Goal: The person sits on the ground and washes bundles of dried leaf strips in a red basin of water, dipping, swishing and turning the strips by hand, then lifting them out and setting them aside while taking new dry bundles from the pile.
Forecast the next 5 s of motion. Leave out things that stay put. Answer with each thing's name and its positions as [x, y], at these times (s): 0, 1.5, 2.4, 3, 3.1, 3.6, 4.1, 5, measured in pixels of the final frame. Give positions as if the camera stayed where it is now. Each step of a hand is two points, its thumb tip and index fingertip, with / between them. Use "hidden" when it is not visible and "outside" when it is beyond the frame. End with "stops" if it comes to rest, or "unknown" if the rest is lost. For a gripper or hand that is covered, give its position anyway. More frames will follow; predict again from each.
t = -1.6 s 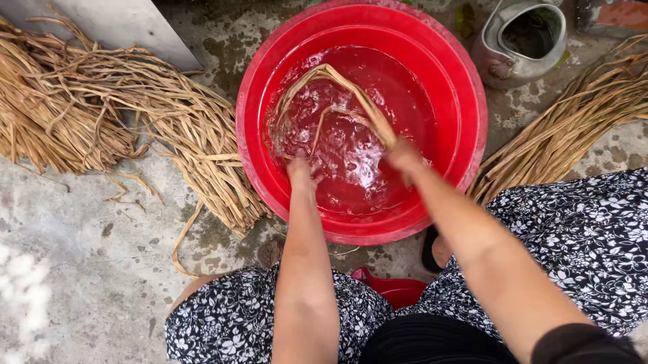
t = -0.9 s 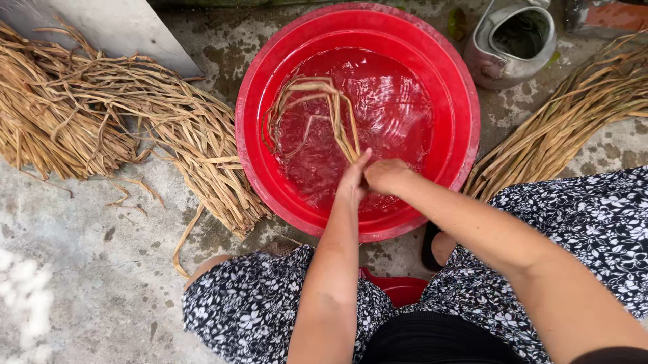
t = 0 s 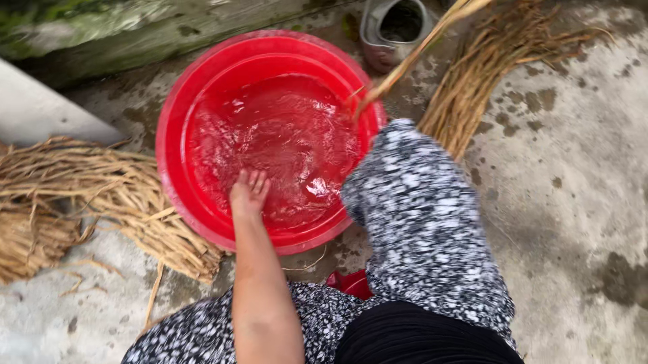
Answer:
bunch of dried leaf strips: hidden hidden [161, 215] [143, 228] [140, 233] [121, 220] [124, 225] [220, 175]
left hand: [241, 167]/[246, 162] [182, 192]/[182, 182] [186, 205]/[160, 241] [155, 232]/[143, 241] [146, 230]/[144, 234] [151, 221]/[138, 214] [131, 218]/[130, 211] [251, 166]/[255, 160]
right hand: outside [368, 64]/[362, 54] [357, 135]/[346, 116] [356, 132]/[346, 114] [352, 130]/[341, 111] [336, 132]/[323, 112] [337, 130]/[323, 112] [293, 180]/[275, 141]

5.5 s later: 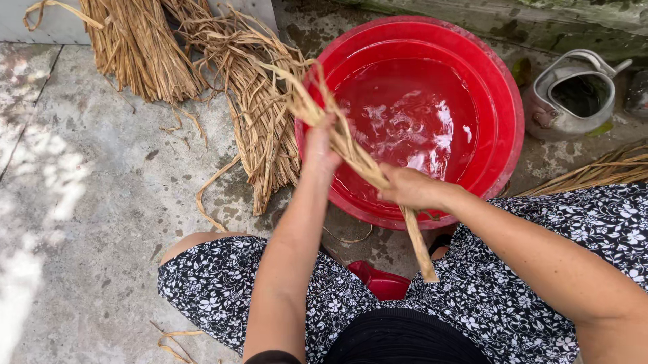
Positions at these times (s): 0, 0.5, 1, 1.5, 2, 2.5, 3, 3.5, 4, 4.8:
bunch of dried leaf strips: [342, 144] [345, 135] [438, 114] [414, 107] [393, 124] [386, 133] [388, 124] [394, 111] [393, 115] [407, 116]
left hand: [338, 110]/[342, 108] [240, 82]/[243, 79] [198, 90]/[190, 100] [218, 96]/[192, 88] [377, 182]/[370, 159] [387, 178]/[377, 181] [374, 159]/[358, 132] [387, 156]/[387, 146] [381, 174]/[377, 172] [368, 170]/[364, 180]
right hand: [380, 196]/[383, 181] [451, 191]/[446, 176] [558, 178]/[548, 166] [441, 157]/[454, 142] [422, 159]/[426, 159] [405, 161]/[401, 162] [406, 160]/[399, 158] [447, 110]/[438, 110] [389, 137]/[379, 155] [370, 139]/[362, 152]

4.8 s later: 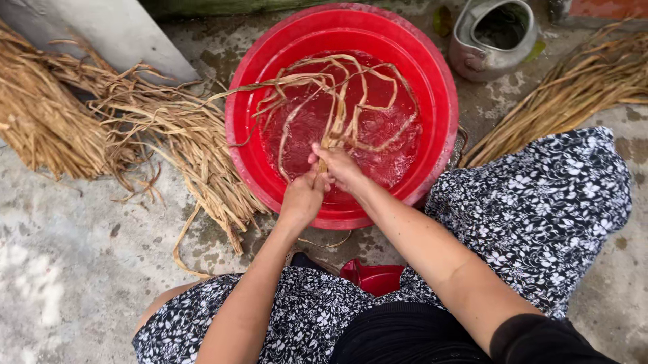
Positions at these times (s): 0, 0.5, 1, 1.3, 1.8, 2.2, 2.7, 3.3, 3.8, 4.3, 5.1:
bunch of dried leaf strips: [339, 106] [339, 121] [336, 111] [351, 119] [347, 120] [336, 112] [345, 95] [340, 97] [322, 91] [339, 101] [310, 112]
left hand: [322, 172]/[323, 182] [125, 167]/[148, 172] [308, 178]/[313, 190] [227, 167]/[237, 176] [263, 157]/[261, 144] [318, 163]/[321, 158] [355, 137]/[352, 138] [353, 122]/[359, 135] [323, 131]/[324, 135] [324, 148]/[330, 162] [283, 152]/[286, 148]
right hand: [313, 141]/[310, 156] [415, 116]/[396, 123] [296, 145]/[288, 157] [365, 116]/[353, 123] [356, 161]/[359, 161] [353, 138]/[345, 144] [352, 105]/[345, 101] [392, 94]/[379, 106] [359, 90]/[331, 115] [391, 106]/[386, 115] [372, 154]/[372, 160]

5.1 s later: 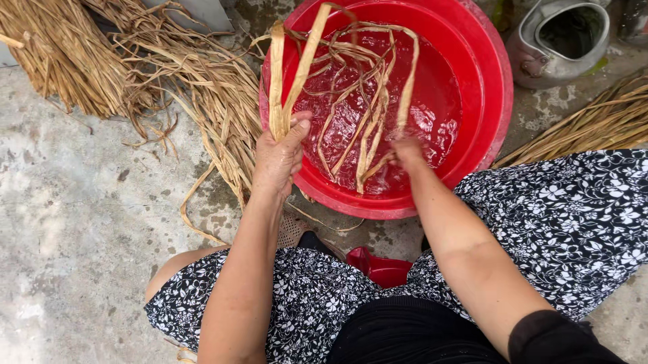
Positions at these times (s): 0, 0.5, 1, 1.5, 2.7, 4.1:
bunch of dried leaf strips: [334, 86] [359, 83] [379, 104] [325, 73] [339, 70] [392, 65]
left hand: [303, 122]/[306, 119] [343, 137]/[345, 129] [354, 165]/[355, 180] [302, 137]/[312, 135] [331, 110]/[334, 112] [383, 112]/[380, 111]
right hand: [386, 141]/[385, 146] [373, 116]/[367, 121] [402, 114]/[393, 116] [414, 95]/[376, 101] [405, 130]/[411, 115] [434, 80]/[427, 91]

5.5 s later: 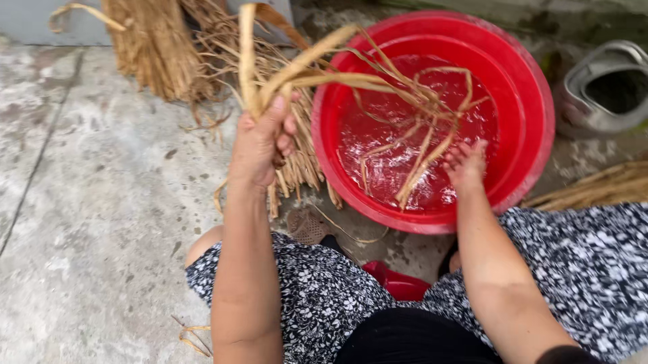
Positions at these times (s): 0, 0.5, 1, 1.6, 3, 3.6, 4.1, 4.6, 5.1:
bunch of dried leaf strips: [339, 81] [374, 101] [398, 110] [368, 113] [373, 109] [414, 88] [453, 106] [378, 78] [398, 131]
left hand: [287, 101]/[300, 99] [355, 135]/[357, 133] [374, 156]/[375, 154] [343, 149]/[345, 152] [365, 154]/[365, 147] unknown
right hand: [483, 133]/[454, 139] [427, 163]/[424, 169] [396, 134]/[389, 138] [472, 134]/[464, 133] [393, 151]/[387, 150] [458, 145]/[450, 148] [420, 115]/[394, 114] [447, 150]/[446, 142] [411, 146]/[377, 150]

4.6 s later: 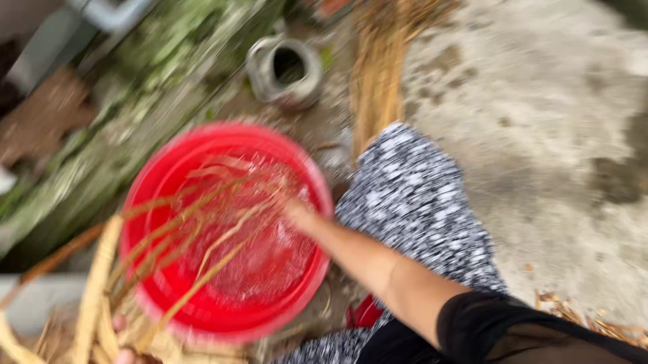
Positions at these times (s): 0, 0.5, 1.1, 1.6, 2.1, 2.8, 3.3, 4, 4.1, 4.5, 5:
bunch of dried leaf strips: [152, 253] [213, 252] [155, 299] outside [65, 363] [170, 286] [201, 256] [188, 285] [178, 295] [248, 247] [256, 283]
left hand: [118, 330]/[106, 316] [244, 303]/[244, 287] outside outside outside/[86, 357] [195, 287]/[200, 277] [245, 280]/[241, 269] outside/[187, 361] [195, 331]/[213, 331] [311, 287]/[315, 297] outside
right hand: [270, 194]/[261, 193] [237, 241]/[230, 269] [290, 162]/[284, 176] [236, 293]/[219, 275] [289, 275]/[281, 265] [231, 212]/[227, 226] [245, 256]/[256, 272] [293, 159]/[283, 177] [267, 185]/[263, 211] [257, 258]/[255, 262] [297, 156]/[285, 162]

